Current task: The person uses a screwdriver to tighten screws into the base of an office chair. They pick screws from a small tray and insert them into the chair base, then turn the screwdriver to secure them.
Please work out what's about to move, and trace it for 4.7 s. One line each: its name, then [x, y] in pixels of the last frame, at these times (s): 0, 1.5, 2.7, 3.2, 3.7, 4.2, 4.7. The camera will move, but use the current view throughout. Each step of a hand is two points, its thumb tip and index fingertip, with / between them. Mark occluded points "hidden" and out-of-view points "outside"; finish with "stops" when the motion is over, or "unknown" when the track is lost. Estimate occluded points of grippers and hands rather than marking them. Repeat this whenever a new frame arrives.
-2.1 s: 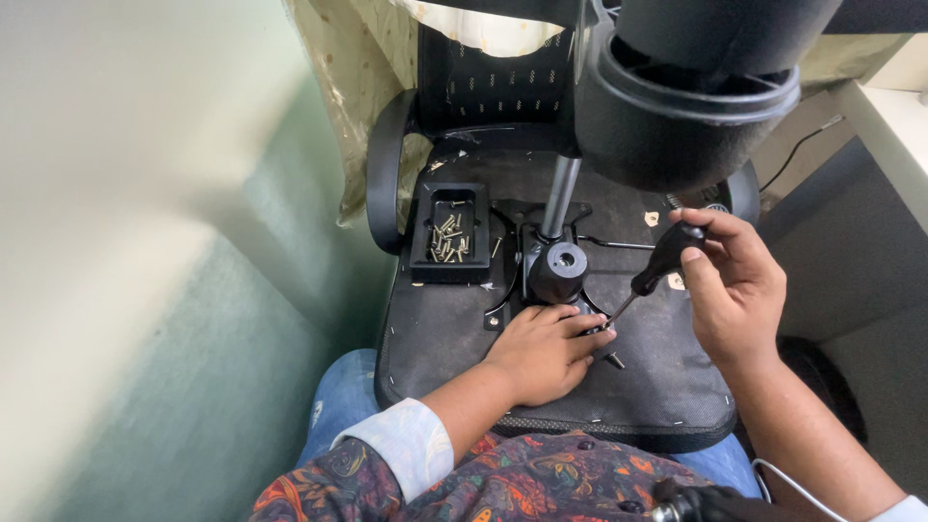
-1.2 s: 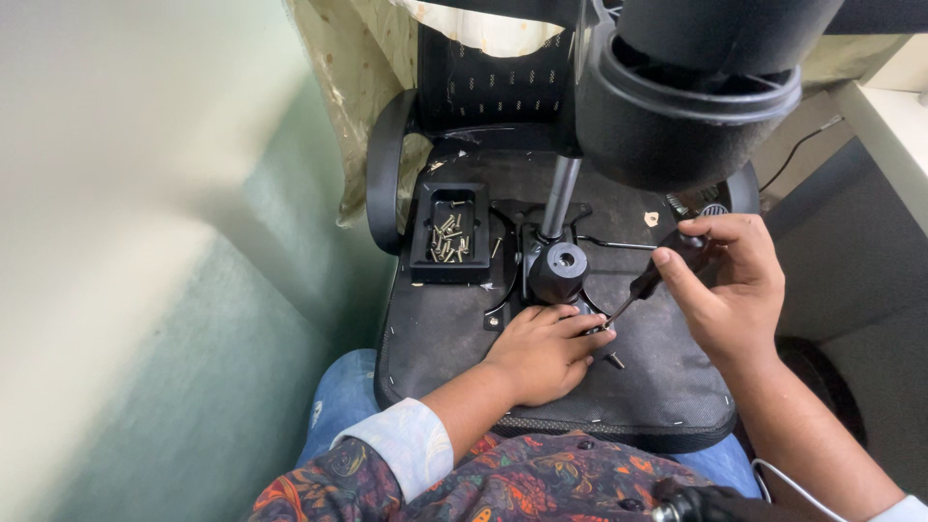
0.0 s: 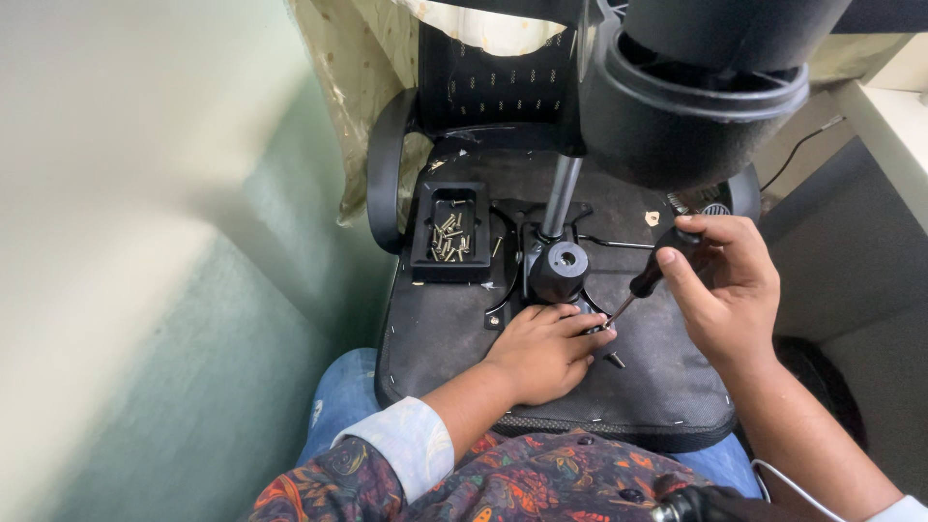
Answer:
right hand: [664, 255]/[683, 225] [670, 252]/[691, 222] [679, 250]/[692, 222] stops

